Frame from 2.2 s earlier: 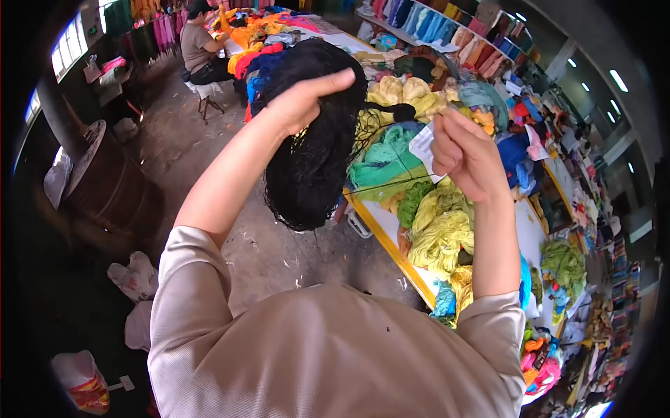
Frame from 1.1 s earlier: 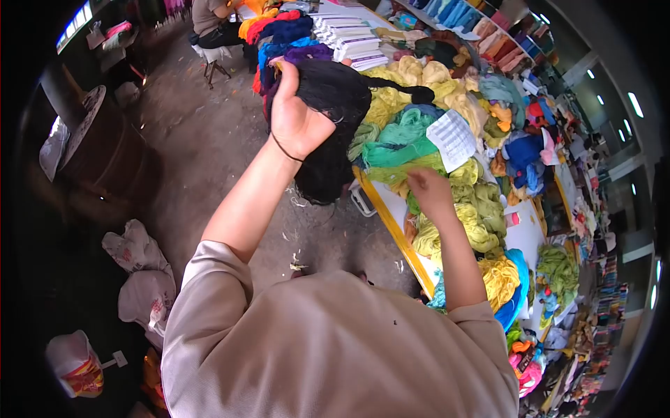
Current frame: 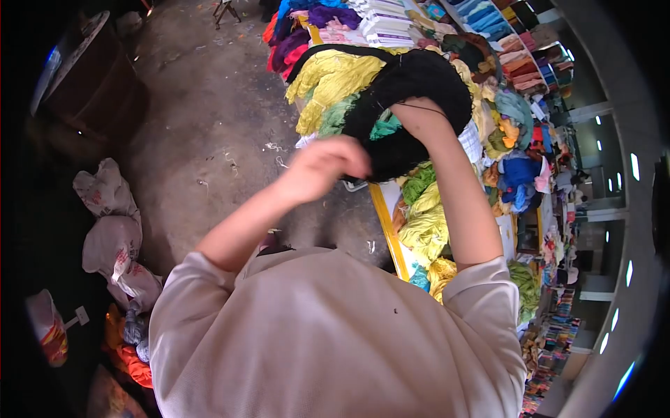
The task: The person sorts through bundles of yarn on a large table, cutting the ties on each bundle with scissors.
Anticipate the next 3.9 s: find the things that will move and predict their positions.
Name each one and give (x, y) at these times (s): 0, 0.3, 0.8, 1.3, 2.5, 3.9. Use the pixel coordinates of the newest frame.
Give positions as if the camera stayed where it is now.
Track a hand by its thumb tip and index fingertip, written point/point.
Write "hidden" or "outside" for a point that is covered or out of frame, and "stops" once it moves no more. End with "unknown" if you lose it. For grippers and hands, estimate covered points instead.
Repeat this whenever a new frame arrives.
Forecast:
large black yarn skein: (403, 110) (374, 103) (359, 113) (383, 92) (350, 140) (352, 137)
left hand: (340, 164)/(353, 164) (357, 60)/(368, 40) (267, 97)/(275, 79) (384, 70)/(386, 34) (338, 126)/(339, 93) (355, 111)/(360, 81)
right hand: (389, 106)/(391, 108) (414, 102)/(420, 83) (452, 99)/(469, 83) (406, 114)/(417, 98) (395, 130)/(423, 101) (422, 132)/(412, 115)

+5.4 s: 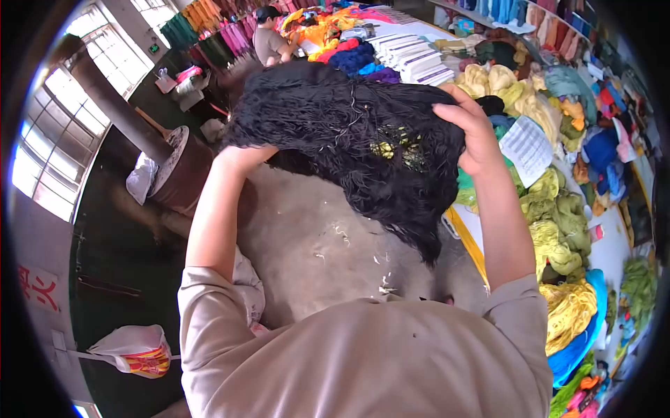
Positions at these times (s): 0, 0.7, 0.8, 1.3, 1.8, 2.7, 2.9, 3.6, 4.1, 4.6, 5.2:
large black yarn skein: (361, 136) (355, 136) (361, 147) (407, 173) (521, 205) (556, 211) (553, 210) (540, 162) (539, 179) (538, 206) (521, 219)
left hand: (294, 119)/(292, 73) (248, 67)/(334, 30) (264, 64)/(349, 34) (365, 39)/(438, 46) (504, 74)/(537, 75) (518, 73)/(576, 105) (487, 75)/(536, 89) (527, 103)/(530, 88) (610, 91)/(586, 93) (555, 95)/(572, 110) (530, 122)/(542, 133)
right hand: (436, 110)/(429, 96) (415, 132)/(410, 108) (388, 151)/(388, 129) (500, 170)/(502, 146) (593, 203)/(597, 203) (590, 227)/(601, 216) (618, 212)/(621, 206) (613, 145)/(610, 147) (579, 169)/(560, 122) (588, 152)/(569, 141) (573, 163)/(552, 138)

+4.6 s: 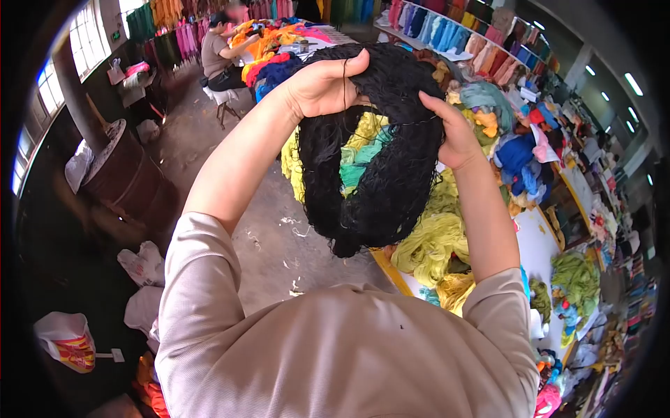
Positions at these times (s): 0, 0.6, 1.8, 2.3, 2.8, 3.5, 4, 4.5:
large black yarn skein: (372, 146) (360, 162) (331, 168) (326, 166) (310, 175) (301, 195) (315, 179) (322, 168)
left hand: (362, 49)/(394, 63) (347, 75)/(367, 86) (257, 167)/(287, 148) (285, 188)/(283, 173) (290, 182)/(291, 176) (233, 153)/(231, 144) (343, 253)/(333, 230) (313, 262)/(303, 235)
right hand: (423, 96)/(404, 94) (407, 109)/(391, 96) (376, 89)/(353, 90) (360, 96)/(331, 101) (333, 105)/(308, 108) (325, 111)/(299, 120) (332, 94)/(293, 99) (385, 66)/(343, 61)

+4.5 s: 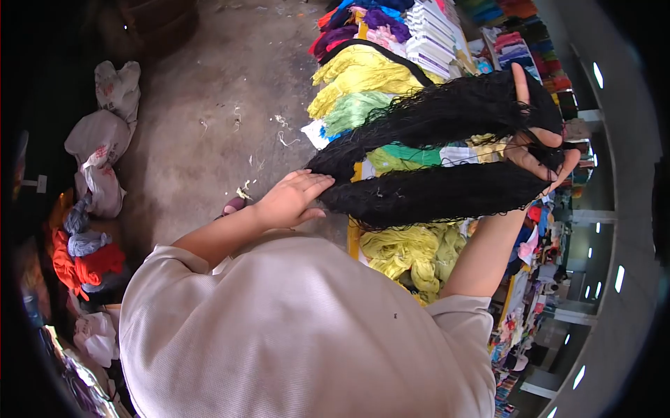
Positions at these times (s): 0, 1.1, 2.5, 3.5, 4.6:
large black yarn skein: (434, 155) (441, 148) (427, 158) (401, 136) (439, 148)
left hand: (321, 215)/(332, 182) (257, 82)/(267, 66) (298, 60)/(305, 54) (332, 139)/(349, 137) (457, 161)/(464, 143)
right hand: (573, 162)/(549, 108) (582, 148)/(535, 76) (582, 165)/(556, 100) (526, 89)/(472, 65) (400, 170)/(400, 163)

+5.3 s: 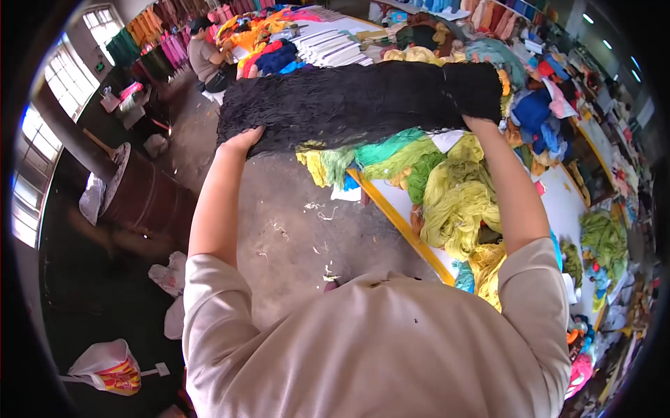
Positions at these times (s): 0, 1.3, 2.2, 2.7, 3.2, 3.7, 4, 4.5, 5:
large black yarn skein: (361, 104) (297, 159) (356, 148) (371, 149) (376, 149) (374, 146) (378, 150) (374, 150) (360, 146)
left hand: (269, 100)/(266, 75) (252, 160)/(268, 90) (278, 51)/(368, 42) (298, 46)/(387, 41) unknown
right hand: (460, 81)/(456, 60) (318, 164)/(318, 148) (401, 145)/(410, 136) (396, 138)/(399, 141) (412, 144)/(423, 136) (392, 154)/(403, 147) (397, 150)/(416, 130) (422, 145)/(415, 145) (367, 178)/(335, 170)

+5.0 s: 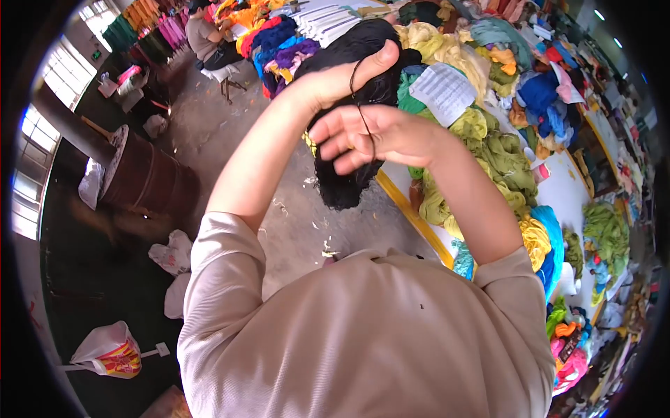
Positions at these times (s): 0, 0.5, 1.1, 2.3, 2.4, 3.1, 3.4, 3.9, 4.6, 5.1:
large black yarn skein: (348, 110) (330, 110) (343, 67) (342, 70) (345, 71) (321, 85) (289, 64) (300, 103) (322, 112) (334, 117)
left hand: (393, 46)/(393, 24) (330, 59)/(354, 68) (271, 118)/(281, 121) (329, 61)/(333, 45) (300, 58)/(300, 43) (237, 97)/(231, 79) (219, 82)/(214, 68) (193, 46)/(268, 16) (258, 23)/(343, 22) (268, 24)/(350, 22)
right hand: (350, 139)/(319, 134) (332, 76)/(347, 83) (359, 15)/(366, 10) (332, 52)/(369, 44) (379, 48)/(389, 34) (416, 42)/(410, 25) (366, 41)/(373, 40) (334, 114)/(327, 91) (405, 33)/(394, 40) (398, 36)/(396, 39)

